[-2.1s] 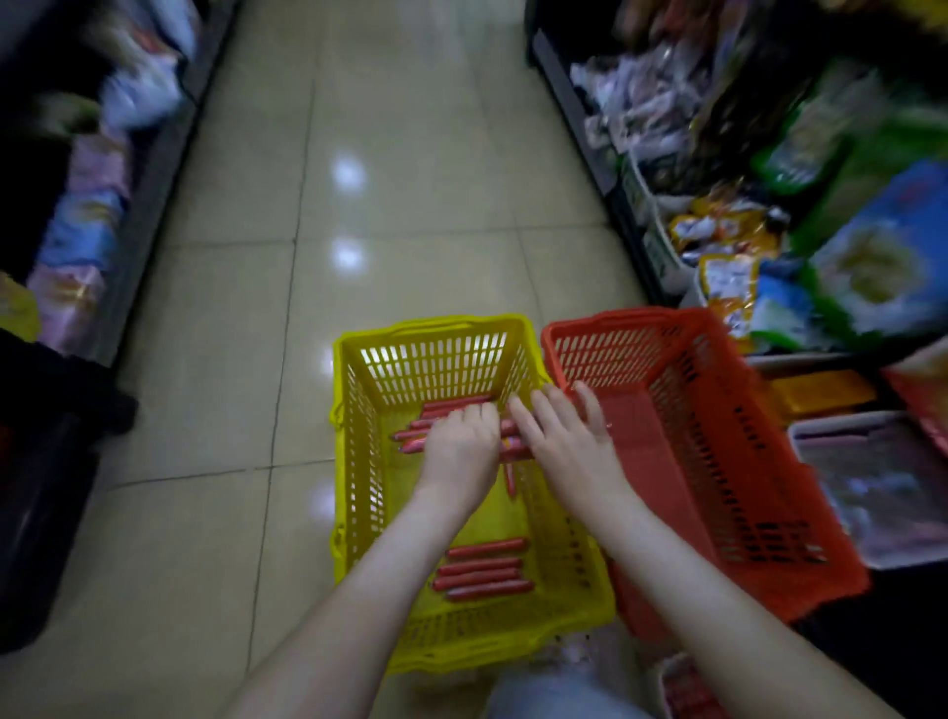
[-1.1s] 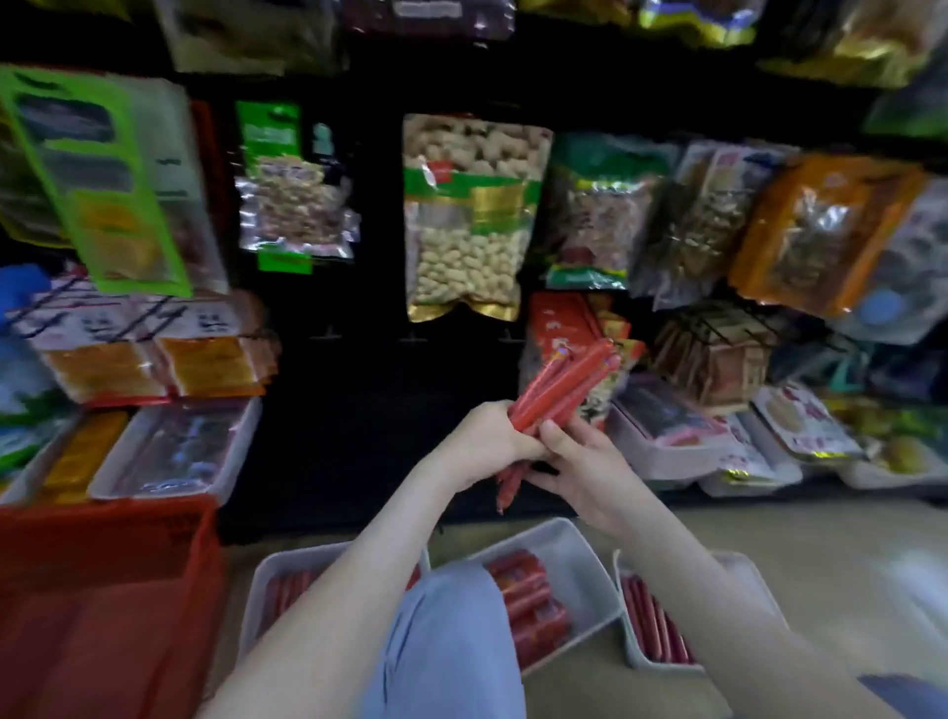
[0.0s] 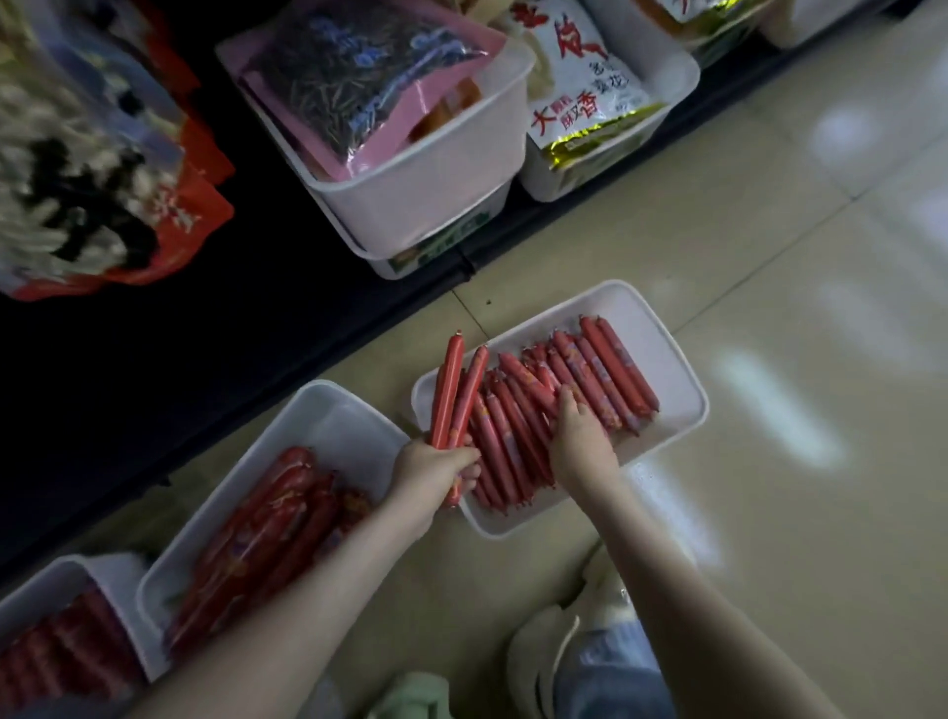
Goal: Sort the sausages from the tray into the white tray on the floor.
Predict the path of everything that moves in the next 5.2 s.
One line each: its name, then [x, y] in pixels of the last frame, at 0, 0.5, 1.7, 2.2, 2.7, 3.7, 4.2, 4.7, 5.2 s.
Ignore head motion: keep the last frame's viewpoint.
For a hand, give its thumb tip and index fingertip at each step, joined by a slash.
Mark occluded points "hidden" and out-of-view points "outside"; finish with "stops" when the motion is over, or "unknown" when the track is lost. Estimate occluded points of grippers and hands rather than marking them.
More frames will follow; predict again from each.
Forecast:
bunch of thin red sausages: [456, 408] [459, 406] [499, 419] hidden hidden hidden hidden hidden hidden
left hand: [476, 457]/[471, 448] [477, 453]/[473, 445] [504, 453]/[478, 453] [506, 456]/[498, 400] [514, 457]/[501, 397] [524, 430]/[503, 375] outside unknown
right hand: [568, 430]/[568, 379] [546, 433]/[536, 414] [579, 405]/[584, 363] [563, 420]/[558, 359] [545, 435]/[552, 372] [548, 431]/[554, 377] outside unknown

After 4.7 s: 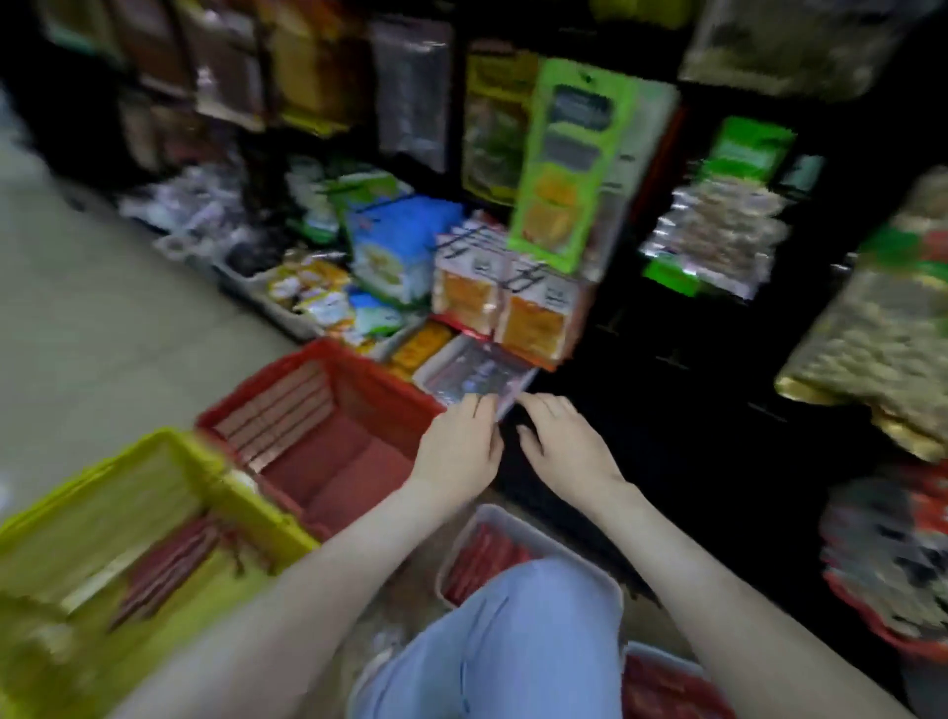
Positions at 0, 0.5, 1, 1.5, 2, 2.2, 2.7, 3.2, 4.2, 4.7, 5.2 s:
bunch of thin red sausages: hidden [229, 648] [277, 638] [267, 609] [213, 482] [327, 430] outside outside outside hidden hidden
left hand: [491, 434]/[490, 411] [113, 693]/[103, 643] [119, 652]/[105, 624] [209, 672]/[201, 677] [209, 485]/[207, 484] [312, 435]/[315, 425] outside/[945, 600] outside outside outside outside
right hand: [521, 424]/[517, 390] [239, 636]/[184, 601] [262, 651]/[270, 654] [260, 603]/[272, 607] [206, 497]/[212, 485] [319, 448]/[311, 435] [934, 631]/[938, 611] outside outside outside outside

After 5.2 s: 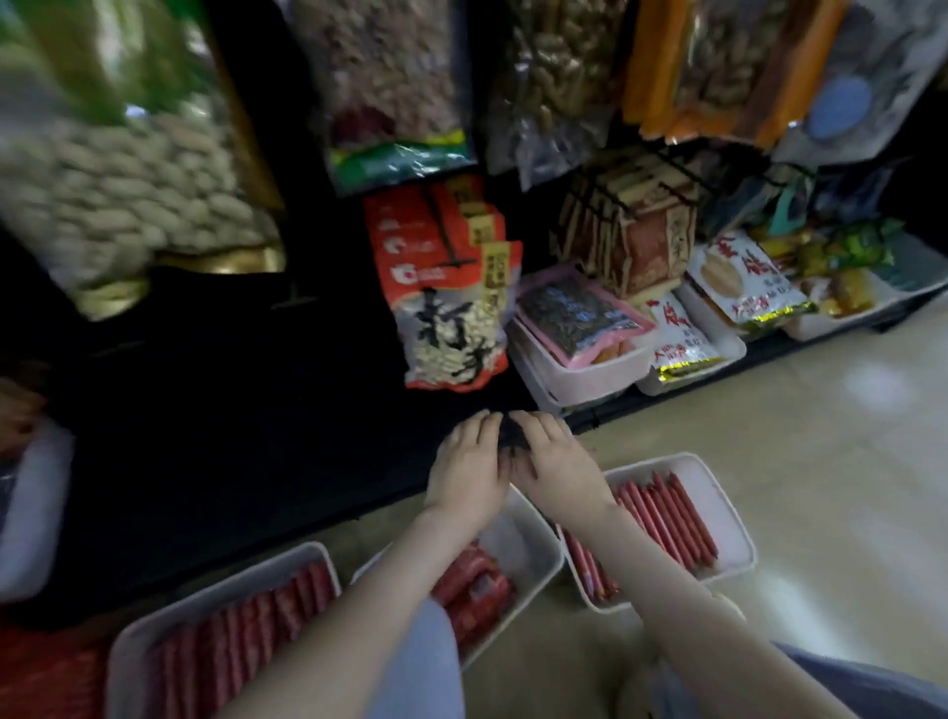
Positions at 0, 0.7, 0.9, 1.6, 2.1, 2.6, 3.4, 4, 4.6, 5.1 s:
bunch of thin red sausages: outside outside outside outside outside outside outside outside outside [144, 535]
left hand: [504, 446]/[493, 412] outside outside outside outside outside outside outside outside [195, 533]/[202, 491]
right hand: [516, 453]/[515, 427] outside outside outside outside outside outside outside outside [174, 528]/[191, 498]

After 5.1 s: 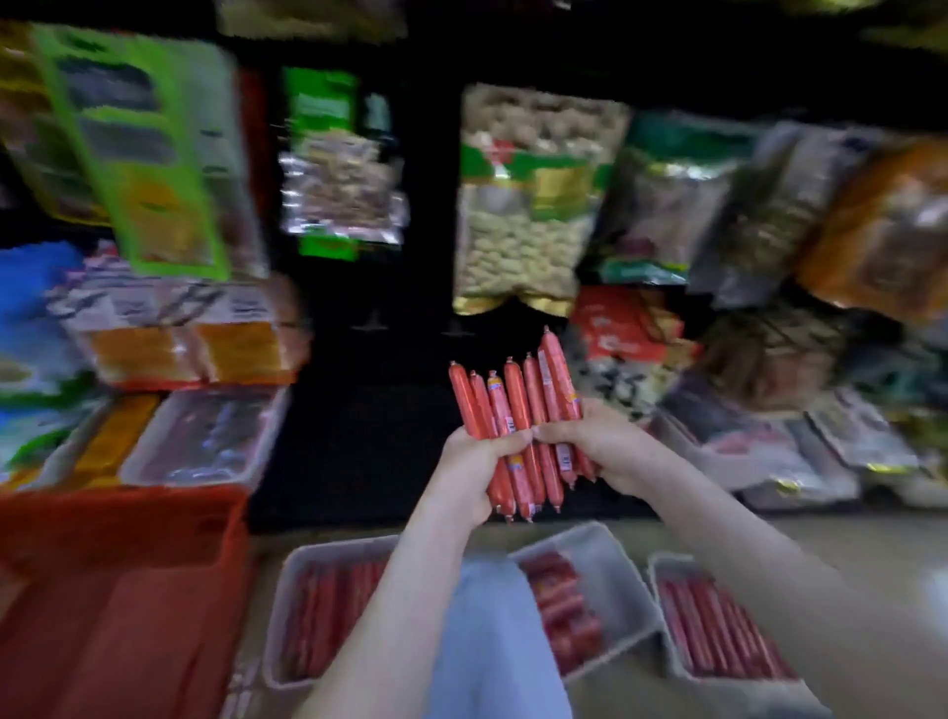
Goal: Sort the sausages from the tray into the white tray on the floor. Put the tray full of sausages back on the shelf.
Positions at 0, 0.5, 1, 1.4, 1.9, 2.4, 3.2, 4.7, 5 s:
bunch of thin red sausages: [521, 430] [678, 571] [678, 602] [699, 600] hidden hidden hidden hidden hidden
white tray of thin sausages: [726, 630] [726, 630] [726, 630] [726, 630] [726, 630] [726, 630] [752, 659] [660, 562] [545, 568]
left hand: [531, 443]/[527, 423] [710, 583]/[700, 572] [698, 610]/[691, 600] [718, 611]/[694, 567] [714, 615]/[687, 573] [714, 629]/[694, 608] [732, 648]/[702, 588] [676, 549]/[656, 507] [553, 545]/[534, 523]
right hand: [527, 434]/[525, 424] [769, 621]/[770, 602] [749, 621]/[746, 596] [730, 632]/[731, 616] [739, 634]/[762, 606] [732, 639]/[710, 614] [756, 672]/[826, 692] [690, 566]/[718, 543] [570, 563]/[588, 534]

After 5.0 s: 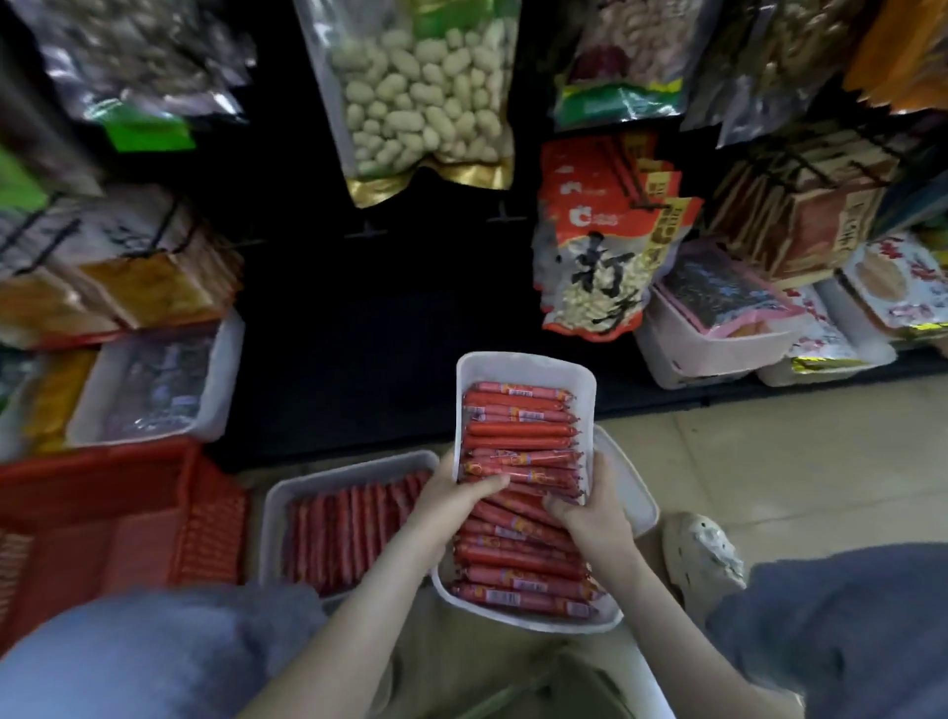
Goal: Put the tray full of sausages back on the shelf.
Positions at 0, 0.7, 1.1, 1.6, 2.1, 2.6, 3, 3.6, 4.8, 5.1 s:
white tray of thin sausages: [524, 489] [358, 382] [345, 385] [327, 361] [318, 377] stops
white tray of thick sausages: [625, 489] hidden hidden hidden [555, 514] [558, 518] [572, 525] [599, 455] [571, 424] [566, 416]
left hand: [517, 478]/[501, 451] [325, 372]/[318, 361] [360, 414]/[334, 374] [314, 431]/[298, 386] [539, 509]/[509, 452] [561, 504]/[537, 481] [573, 538]/[545, 515] [599, 452]/[569, 437] [557, 380]/[527, 382] [556, 374]/[529, 381]
right hand: [541, 493]/[564, 457] [347, 371]/[361, 345] [348, 447]/[381, 365] [344, 423]/[353, 359] [583, 518]/[658, 516] [578, 533]/[620, 526] [594, 530]/[615, 506] [626, 455]/[638, 430] [609, 403]/[652, 379] [596, 474]/[640, 435]

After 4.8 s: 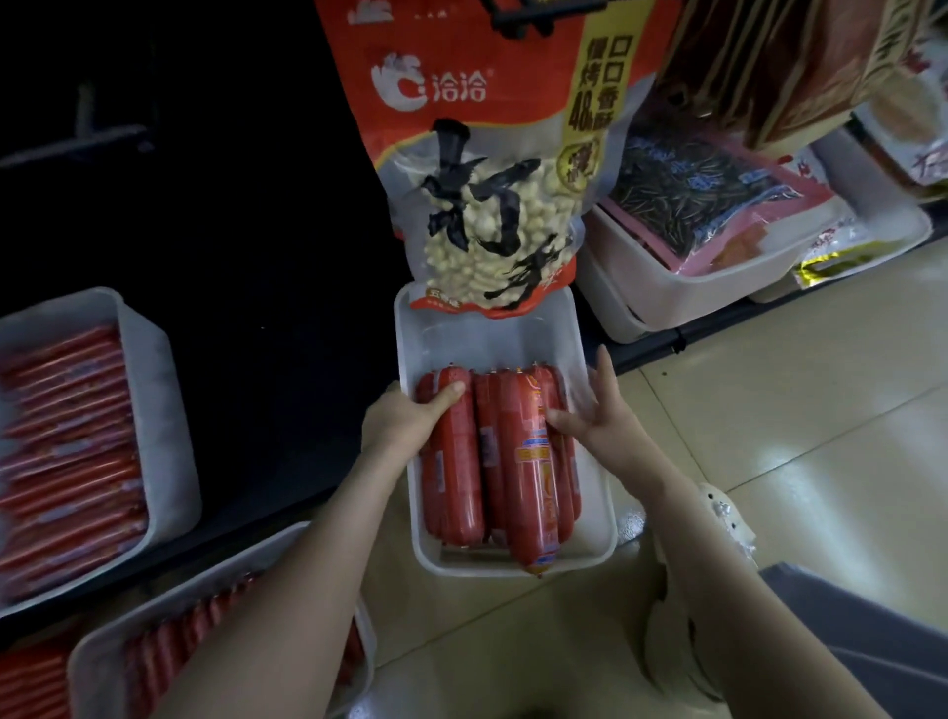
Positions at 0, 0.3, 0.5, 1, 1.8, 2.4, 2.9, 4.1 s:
white tray of thick sausages: [501, 427] [490, 419] [493, 415] [480, 380] [488, 324] [512, 305] stops
white tray of medium sausages: [207, 637] [207, 637] [207, 637] [207, 637] [207, 637] [207, 637] [207, 637] [397, 670]
left hand: [461, 382]/[424, 385] [458, 375]/[426, 382] [457, 369]/[419, 380] [525, 479]/[428, 390] [492, 399]/[524, 336] [343, 653]/[317, 594] outside/[284, 638] [387, 674]/[366, 618]
right hand: [543, 411]/[601, 347] [541, 552]/[598, 443] [534, 574]/[586, 462] [549, 491]/[589, 406] [574, 403]/[544, 329] [375, 622]/[334, 571] [429, 651]/[416, 637] [432, 684]/[459, 615]

